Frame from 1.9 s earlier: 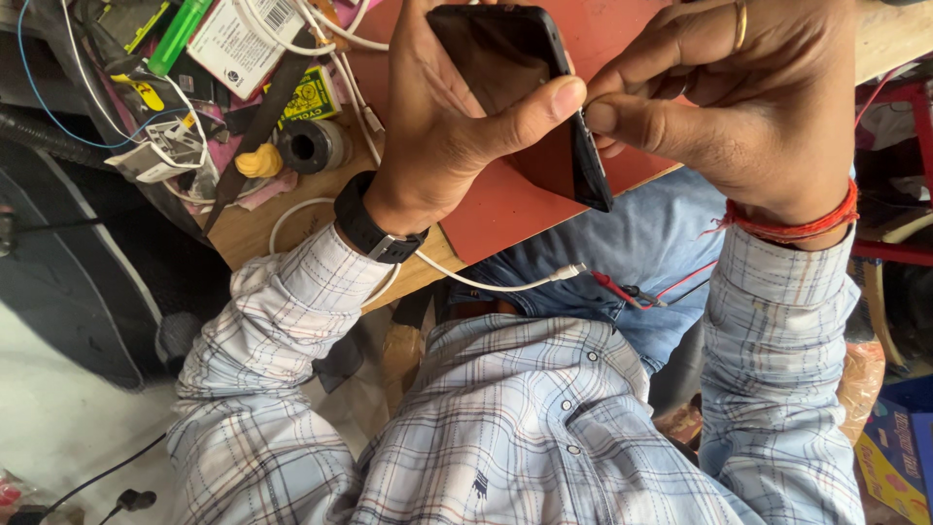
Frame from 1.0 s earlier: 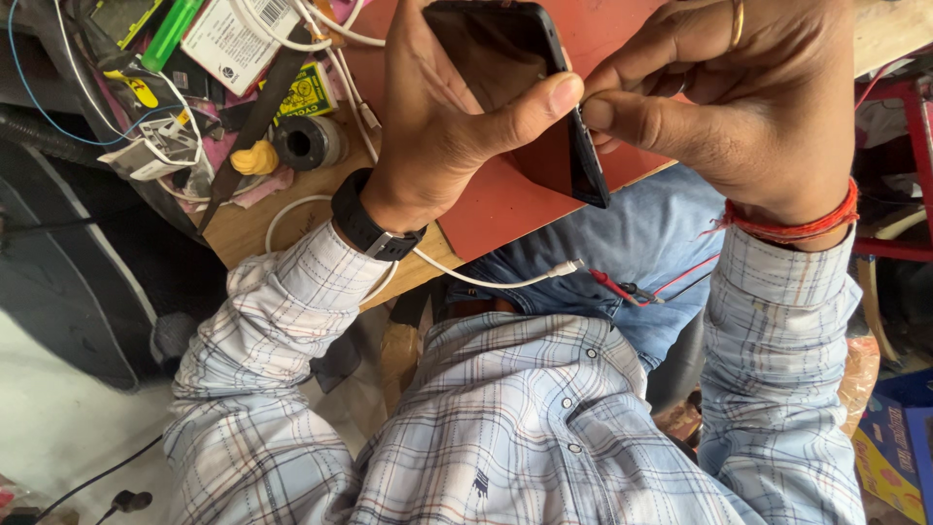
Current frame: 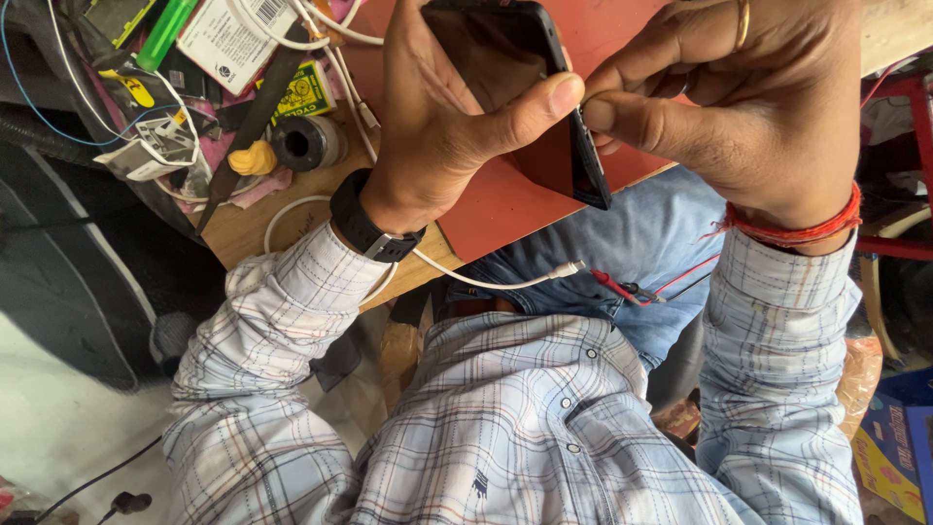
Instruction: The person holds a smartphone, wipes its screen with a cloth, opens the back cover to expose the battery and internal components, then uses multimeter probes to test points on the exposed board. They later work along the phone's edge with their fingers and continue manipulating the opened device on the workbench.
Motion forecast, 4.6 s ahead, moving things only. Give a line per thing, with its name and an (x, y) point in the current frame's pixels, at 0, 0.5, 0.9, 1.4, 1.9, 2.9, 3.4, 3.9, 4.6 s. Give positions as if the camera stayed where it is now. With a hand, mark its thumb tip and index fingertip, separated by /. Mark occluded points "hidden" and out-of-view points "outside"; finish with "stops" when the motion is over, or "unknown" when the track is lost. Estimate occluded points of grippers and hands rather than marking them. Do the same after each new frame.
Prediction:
left hand: (567, 93)/(513, 12) (566, 94)/(513, 8) (562, 89)/(513, 13) (562, 89)/(512, 12) (562, 91)/(514, 10) (568, 94)/(502, 13) (570, 67)/outside (563, 77)/outside (566, 105)/(486, 17)
right hand: (587, 114)/(607, 85) (594, 114)/(613, 94) (586, 111)/(603, 88) (585, 112)/(600, 85) (585, 113)/(603, 90) (594, 115)/(607, 91) (633, 95)/(630, 83) (610, 100)/(609, 89) (596, 118)/(602, 100)

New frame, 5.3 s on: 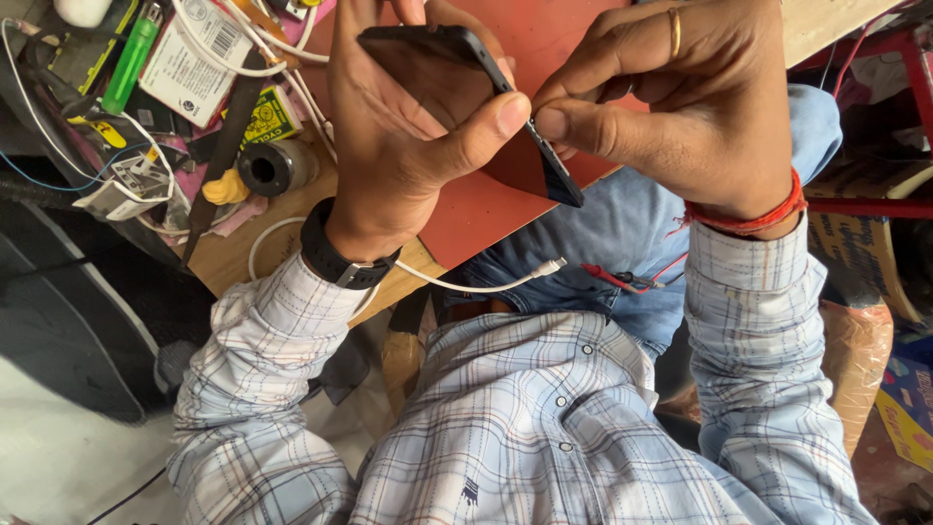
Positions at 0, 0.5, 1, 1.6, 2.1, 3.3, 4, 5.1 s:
black smartphone with back cover removed: (472, 109) (474, 109) (474, 109) (478, 107) (479, 105) (477, 105) (476, 105) (466, 87)
left hand: (518, 107)/(425, 25) (518, 111)/(429, 22) (519, 115)/(429, 22) (526, 108)/(436, 23) (525, 108)/(435, 26) (524, 108)/(437, 13) (524, 106)/(434, 15) (475, 67)/outside
right hand: (549, 119)/(553, 104) (550, 122)/(554, 107) (553, 125)/(558, 109) (558, 122)/(564, 110) (554, 115)/(560, 103) (553, 116)/(561, 102) (557, 119)/(564, 106) (555, 189)/(572, 154)

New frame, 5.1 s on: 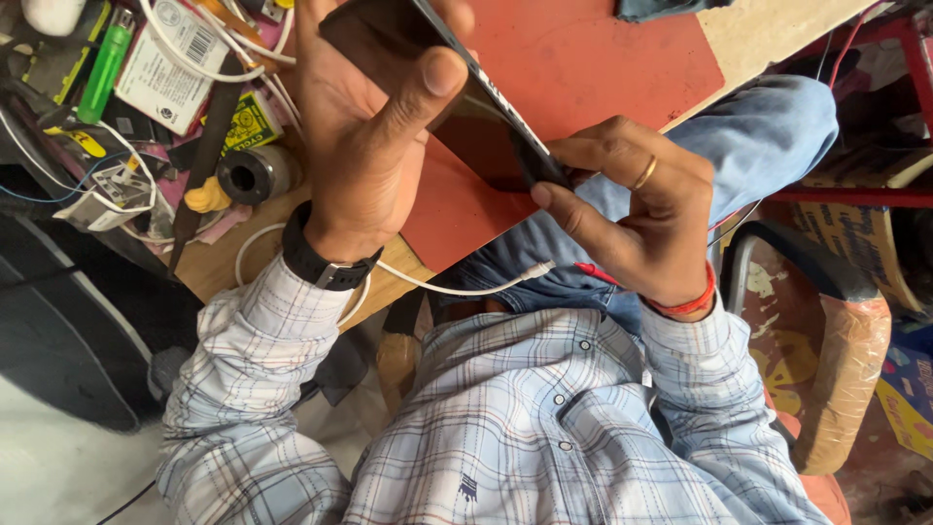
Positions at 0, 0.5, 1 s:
black smartphone with back cover removed: (445, 90) (425, 121) (473, 165)
left hand: (450, 72)/outside (310, 74)/(530, 59) (356, 138)/(534, 192)
right hand: (541, 191)/(556, 156) (496, 269)/(531, 211) (556, 133)/(661, 103)

